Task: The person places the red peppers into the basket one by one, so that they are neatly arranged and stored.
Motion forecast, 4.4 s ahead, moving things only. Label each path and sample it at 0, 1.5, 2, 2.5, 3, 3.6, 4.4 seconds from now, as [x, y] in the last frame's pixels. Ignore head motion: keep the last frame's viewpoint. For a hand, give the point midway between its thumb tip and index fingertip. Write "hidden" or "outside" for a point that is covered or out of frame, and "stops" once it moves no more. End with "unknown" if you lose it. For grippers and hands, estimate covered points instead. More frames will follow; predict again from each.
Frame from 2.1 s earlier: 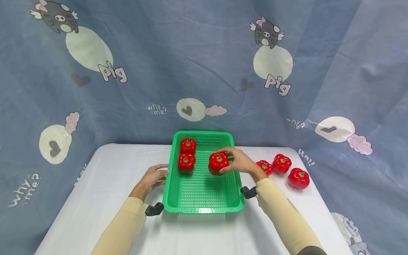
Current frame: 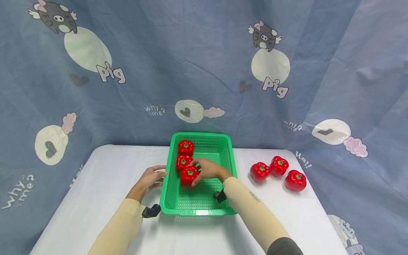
red bell pepper: [189, 176] [182, 187] [181, 190] stops
right hand: [185, 175] [177, 186] [178, 185] [194, 168] [218, 160] [243, 156] [251, 163]

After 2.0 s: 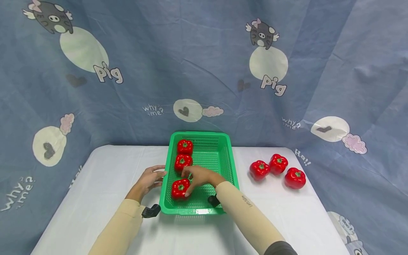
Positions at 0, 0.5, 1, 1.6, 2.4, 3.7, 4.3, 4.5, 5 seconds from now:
red bell pepper: [259, 170] [259, 170] [259, 170] [259, 170] [259, 170] [257, 167] [254, 165] [254, 165] [251, 160]
right hand: [178, 185] [193, 168] [218, 159] [242, 155] [250, 162] [248, 166] [247, 165] [247, 164] [246, 158]

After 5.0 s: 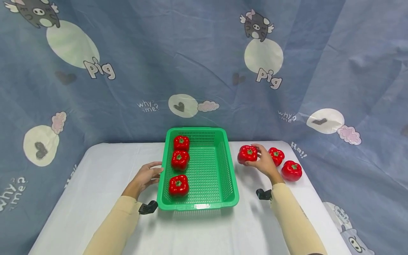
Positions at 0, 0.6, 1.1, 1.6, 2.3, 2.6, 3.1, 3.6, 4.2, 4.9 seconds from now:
red bell pepper: [247, 154] [244, 148] [235, 142] [221, 140] [212, 143] [209, 144] [204, 145] stops
right hand: [243, 153] [240, 146] [231, 140] [217, 138] [207, 139] [204, 140] [199, 142] [196, 143] [196, 141] [212, 140]

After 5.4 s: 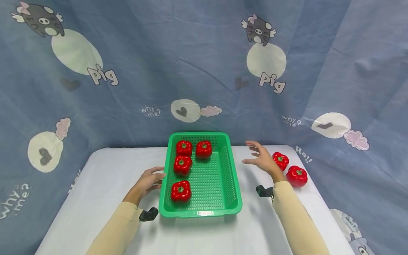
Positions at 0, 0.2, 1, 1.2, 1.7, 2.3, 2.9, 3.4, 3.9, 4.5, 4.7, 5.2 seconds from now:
red bell pepper: [297, 176] [297, 176] [297, 176] [297, 176] [297, 176] [295, 176] [295, 177] [292, 179] [286, 180] [280, 182] [277, 181] [271, 176]
right hand: [238, 151] [245, 152] [275, 155] [280, 158] [287, 165] [287, 172] [289, 174] [285, 176] [279, 177] [273, 179] [271, 178] [264, 173]

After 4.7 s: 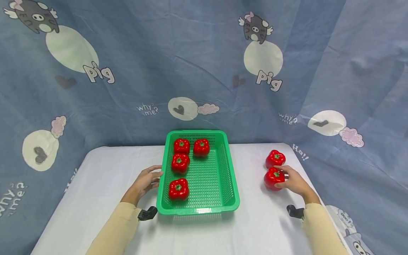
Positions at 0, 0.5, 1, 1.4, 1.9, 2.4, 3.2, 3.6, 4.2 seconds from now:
red bell pepper: [274, 178] [268, 173] [260, 168] [255, 164] [246, 159] [231, 152] [214, 154] [209, 159] [205, 161]
right hand: [268, 176] [262, 170] [254, 165] [248, 162] [240, 156] [226, 148] [208, 151] [202, 156] [200, 159]

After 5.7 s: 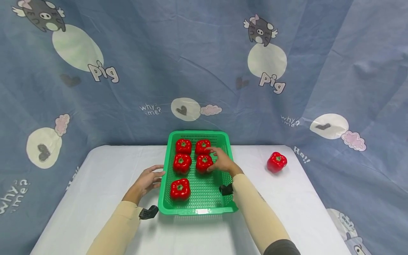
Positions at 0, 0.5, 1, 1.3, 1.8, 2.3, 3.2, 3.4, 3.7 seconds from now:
right hand: [201, 159] [211, 157] [236, 153] [250, 153] [266, 154] [271, 156] [272, 159] stops

